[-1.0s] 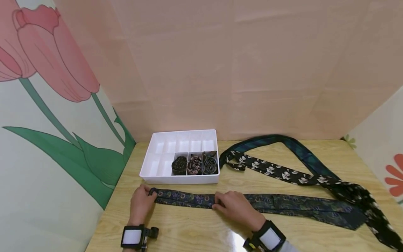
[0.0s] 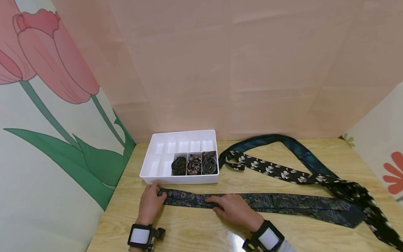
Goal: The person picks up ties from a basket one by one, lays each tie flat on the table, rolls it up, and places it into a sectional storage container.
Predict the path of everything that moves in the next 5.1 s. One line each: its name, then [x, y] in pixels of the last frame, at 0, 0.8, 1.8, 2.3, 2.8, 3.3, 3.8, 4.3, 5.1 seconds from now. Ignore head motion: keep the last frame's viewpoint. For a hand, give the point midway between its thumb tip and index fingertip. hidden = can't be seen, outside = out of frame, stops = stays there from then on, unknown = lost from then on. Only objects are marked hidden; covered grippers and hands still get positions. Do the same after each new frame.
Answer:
left hand: [173, 191] [173, 196] [177, 196] [179, 197] [184, 200] [187, 202] [184, 203] [183, 202] [194, 204]
right hand: [219, 204] [219, 203] [219, 203] [219, 203] [219, 203] [203, 201] [190, 205] [189, 204] [196, 205]

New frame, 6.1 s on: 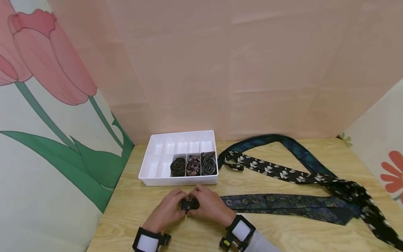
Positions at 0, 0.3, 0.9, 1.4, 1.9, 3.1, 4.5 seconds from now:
dark navy patterned tie: [255, 204] [252, 203] [248, 204] [246, 205] [243, 205] [241, 204] [206, 207]
left hand: [198, 206] [200, 206] [204, 208] [205, 208] [206, 206] [209, 207] [214, 208]
right hand: [200, 205] [203, 206] [206, 206] [206, 206] [209, 205] [212, 206] [216, 208]

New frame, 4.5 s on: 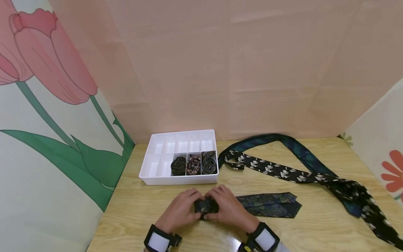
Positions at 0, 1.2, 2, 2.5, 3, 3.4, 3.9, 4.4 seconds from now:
dark navy patterned tie: [207, 206] [208, 208] [210, 209] [212, 210] [212, 210] [213, 210] [214, 210] [216, 210]
left hand: [214, 207] [216, 208] [219, 209] [220, 210] [222, 210] [223, 209] [223, 210] [227, 209]
right hand: [216, 207] [218, 209] [221, 209] [222, 209] [223, 210] stops

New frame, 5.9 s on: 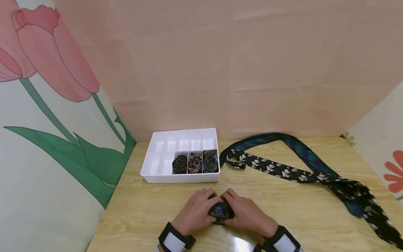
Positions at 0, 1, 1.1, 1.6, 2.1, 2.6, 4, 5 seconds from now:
dark navy patterned tie: [220, 211] [222, 211] [223, 211] [224, 210] [224, 205] [220, 195] [211, 178] [210, 135]
left hand: [230, 209] [232, 210] [233, 209] [232, 200] [233, 196] [231, 189] [221, 174] [219, 132]
right hand: [231, 211] [233, 210] [233, 210] [237, 210] [236, 204] [234, 199] [238, 169] [228, 164]

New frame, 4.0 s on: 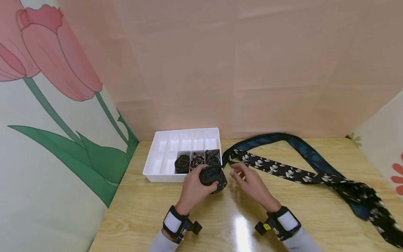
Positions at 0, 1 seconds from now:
dark navy patterned tie: [213, 178] [213, 135]
left hand: [224, 174] [222, 132]
right hand: [241, 170] [231, 164]

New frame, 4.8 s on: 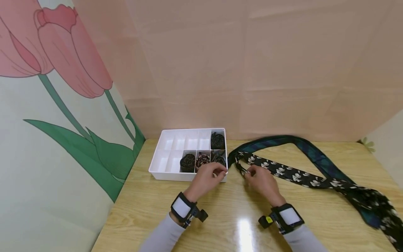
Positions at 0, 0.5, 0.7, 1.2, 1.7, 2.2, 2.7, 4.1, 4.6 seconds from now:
black tie with white flowers: hidden [316, 184] [315, 185] [308, 185] [289, 189] [286, 194] [283, 199] [275, 209] [273, 209]

